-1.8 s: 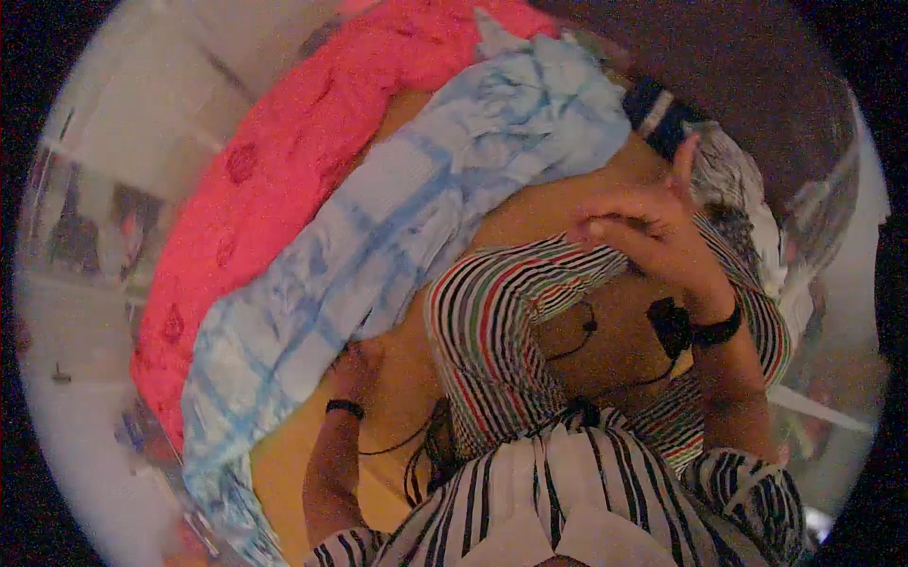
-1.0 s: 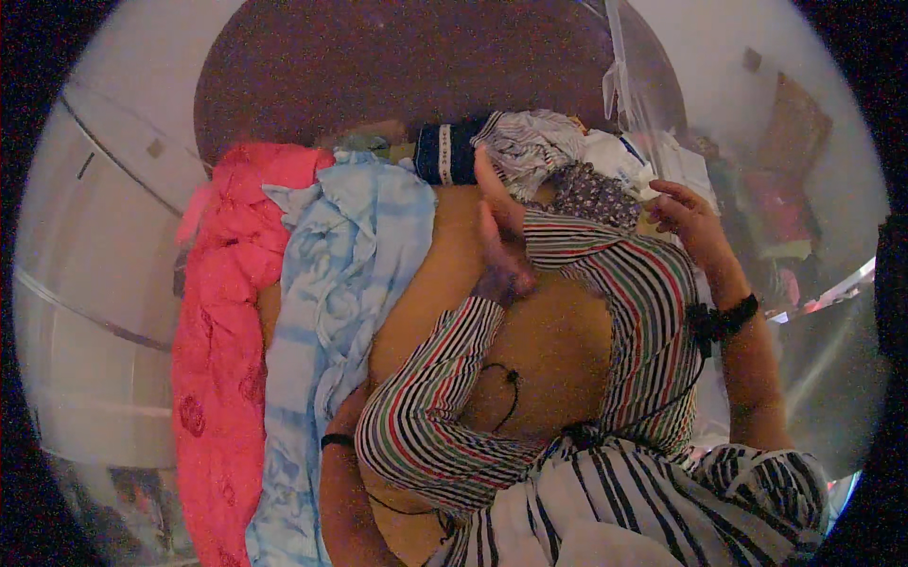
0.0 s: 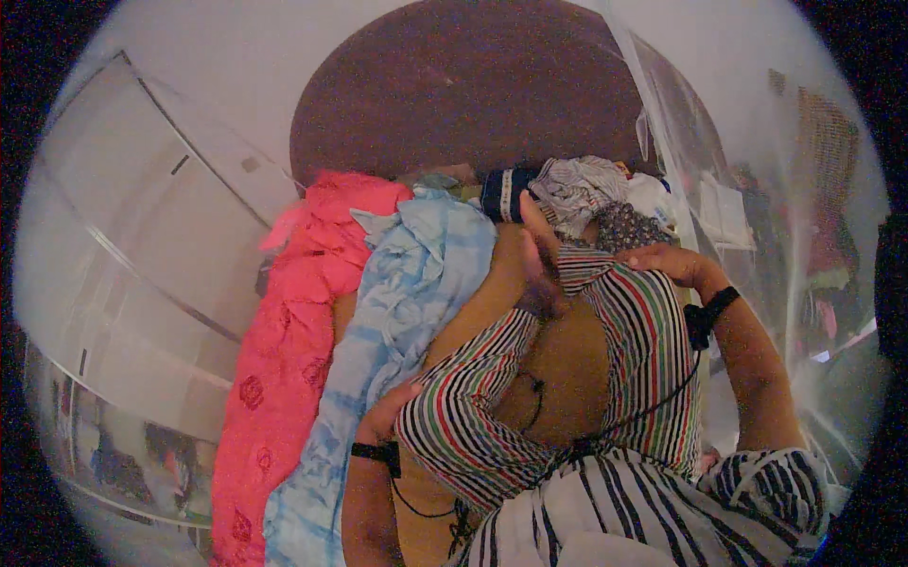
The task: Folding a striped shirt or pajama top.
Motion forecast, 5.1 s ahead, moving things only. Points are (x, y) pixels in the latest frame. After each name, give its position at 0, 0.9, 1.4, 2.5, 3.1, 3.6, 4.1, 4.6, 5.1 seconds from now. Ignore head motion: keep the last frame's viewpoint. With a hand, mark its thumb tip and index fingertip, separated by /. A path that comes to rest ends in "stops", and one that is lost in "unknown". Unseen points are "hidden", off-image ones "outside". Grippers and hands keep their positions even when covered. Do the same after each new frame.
striped pajama top: (579, 190) (579, 190) (579, 190) (579, 190) (579, 190) (579, 190) (571, 196) (540, 191) (549, 364)
left hand: (421, 385)/(443, 370) (442, 402)/(429, 387) (465, 499)/(462, 482) (390, 230)/(412, 220) (399, 224)/(419, 211) (409, 300)/(428, 295) (402, 453)/(407, 459) (372, 507)/(374, 507) (475, 390)/(485, 381)
right hand: (630, 260)/(620, 265) (631, 285)/(620, 279) (560, 338)/(554, 311) (559, 344)/(551, 319) (556, 342)/(546, 319) (549, 248)/(557, 221) (578, 233)/(589, 209) (563, 192)/(558, 170) (557, 426)/(538, 408)

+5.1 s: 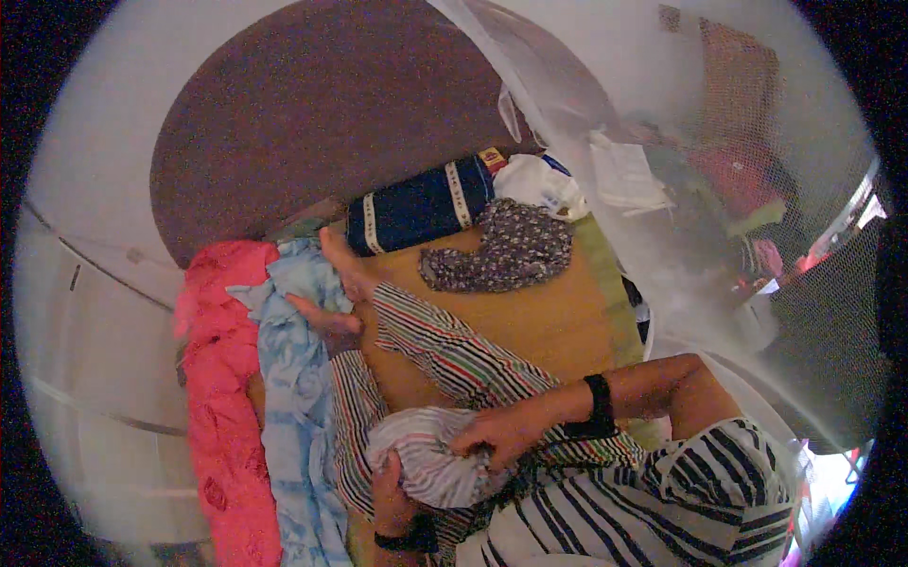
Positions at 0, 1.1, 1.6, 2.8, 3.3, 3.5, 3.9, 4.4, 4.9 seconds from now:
striped pajama top: (433, 454) (408, 487) (407, 468) outside (403, 522) (372, 450) (205, 344) (249, 392) (214, 363)
left hand: (390, 459)/(403, 439) (412, 488)/(404, 441) (384, 484)/(374, 462) outside (307, 525)/(291, 496) (253, 444)/(236, 421) (103, 395)/(100, 378) (120, 429)/(132, 413) (84, 422)/(76, 404)
right hand: (493, 473)/(466, 460) (441, 448)/(402, 413) (425, 447)/(404, 432) (536, 519)/(493, 494) (479, 366)/(453, 348) (393, 261)/(379, 251) (231, 164)/(226, 145) (260, 202)/(251, 205) (160, 137)/(188, 124)

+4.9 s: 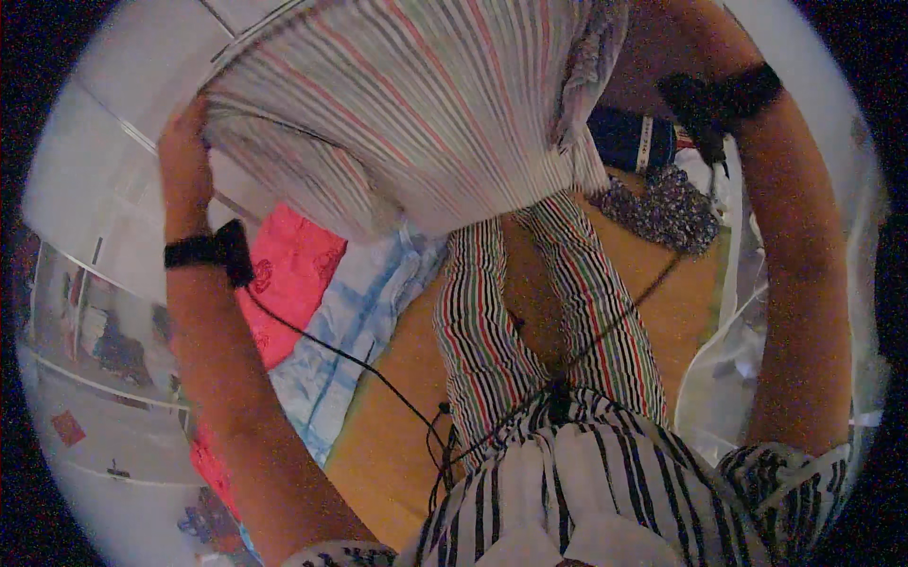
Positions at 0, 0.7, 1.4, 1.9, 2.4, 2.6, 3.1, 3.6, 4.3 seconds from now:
striped pajama top: (426, 113) (512, 280) (510, 271) (508, 271) (504, 273) stops
left hand: (206, 116)/(207, 101) (429, 378)/(427, 374) (483, 301)/(458, 277) (487, 319)/(455, 287) (492, 376)/(461, 330) (485, 404)/(469, 357) (471, 410)/(473, 381) (472, 393)/(475, 372) (486, 396)/(481, 382)
right hand: outside (613, 342)/(614, 339) (556, 281)/(560, 247) (560, 290)/(565, 254) (584, 322)/(578, 275) (593, 329)/(585, 285) (594, 354)/(584, 328) (597, 366)/(589, 358) (603, 352)/(596, 339)

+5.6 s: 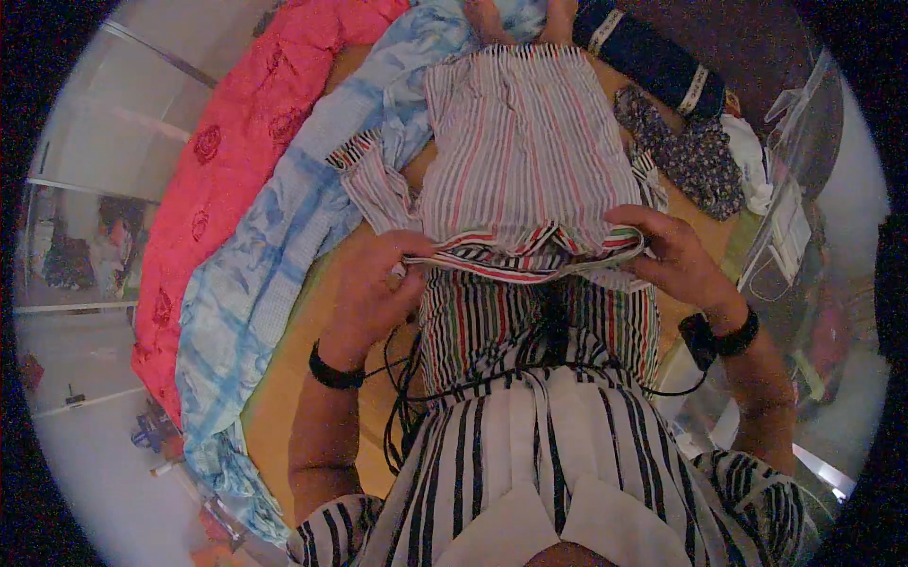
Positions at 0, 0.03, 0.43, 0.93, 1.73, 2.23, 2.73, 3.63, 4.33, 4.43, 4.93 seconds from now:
left hand: (415, 271)/(425, 250) (417, 271)/(428, 249) (422, 266)/(443, 249) (427, 301)/(456, 289) (422, 287)/(441, 277) (432, 275)/(434, 265) (441, 244)/(454, 222) (458, 265)/(457, 249) (471, 261)/(476, 247) (475, 264)/(480, 249) (493, 288)/(486, 265)
right hand: (629, 268)/(610, 222) (630, 266)/(610, 218) (625, 272)/(602, 234) (640, 265)/(618, 251) (626, 282)/(615, 269) (636, 253)/(619, 238) (645, 218)/(636, 208) (623, 221)/(613, 192) (520, 269)/(520, 260) (522, 268)/(521, 262) (512, 288)/(501, 273)

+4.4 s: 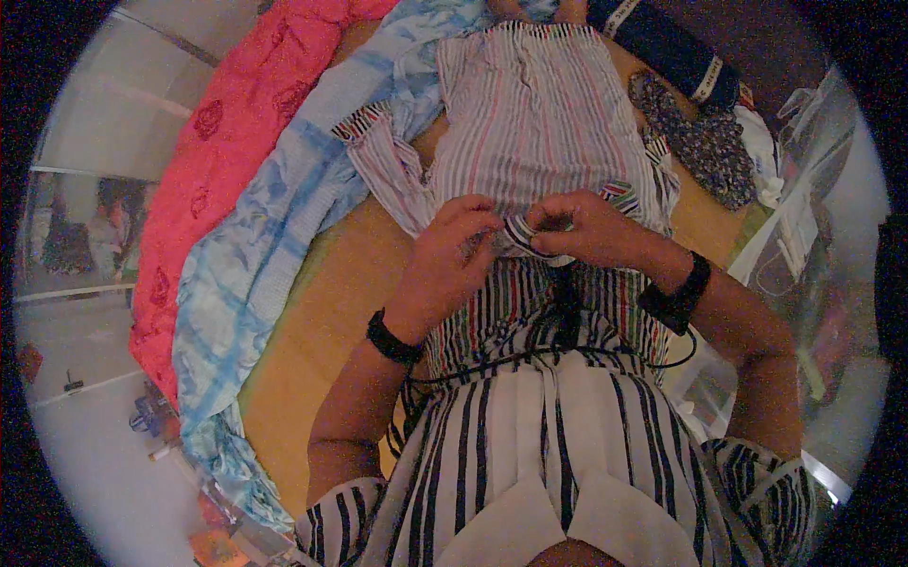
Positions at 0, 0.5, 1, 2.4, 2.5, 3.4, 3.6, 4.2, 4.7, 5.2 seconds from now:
striped pajama top: (536, 139) (539, 137) (548, 139) (553, 132) (551, 133) (550, 135) (553, 145) (562, 174) (570, 180) (567, 180)
left hand: (488, 239)/(493, 224) (506, 265)/(499, 240) (484, 242)/(475, 223) (452, 230)/(442, 220) (456, 232)/(447, 221) (457, 254)/(449, 236) (463, 267)/(465, 244) (492, 325)/(511, 305) (507, 328)/(539, 298) (492, 318)/(511, 293)
right hand: (536, 246)/(536, 240) (527, 265)/(516, 249) (659, 201)/(658, 179) (596, 202)/(588, 176) (577, 213)/(568, 183) (591, 228)/(588, 201) (629, 262)/(623, 235) (662, 320)/(654, 318) (690, 288)/(677, 284) (665, 309)/(655, 309)

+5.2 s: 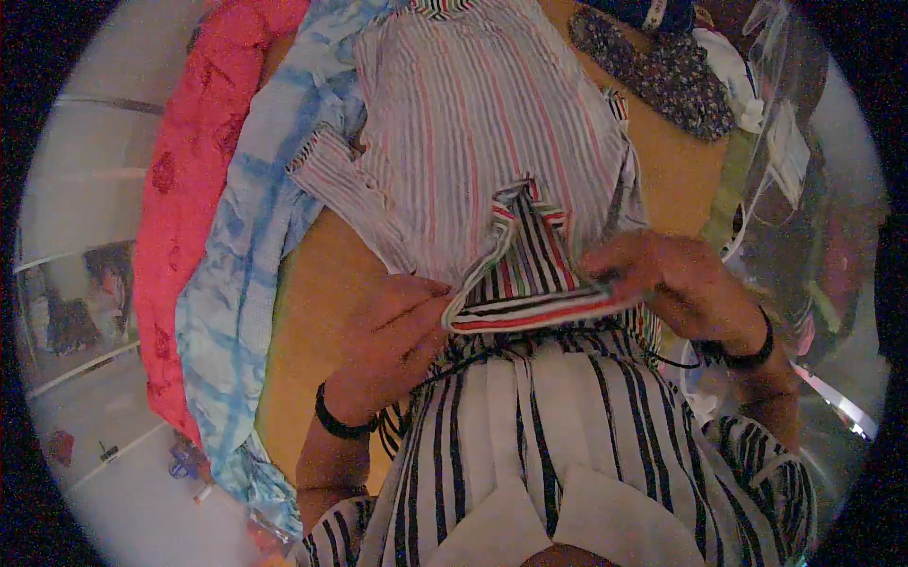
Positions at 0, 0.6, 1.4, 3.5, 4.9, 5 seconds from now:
striped pajama top: (490, 163) (487, 159) (486, 129) outside outside outside
left hand: (443, 328)/(453, 302) (498, 349)/(513, 325) (429, 231)/(432, 212) unknown
right hand: (635, 289)/(621, 292) (624, 295)/(613, 303) (602, 211)/(570, 191) unknown

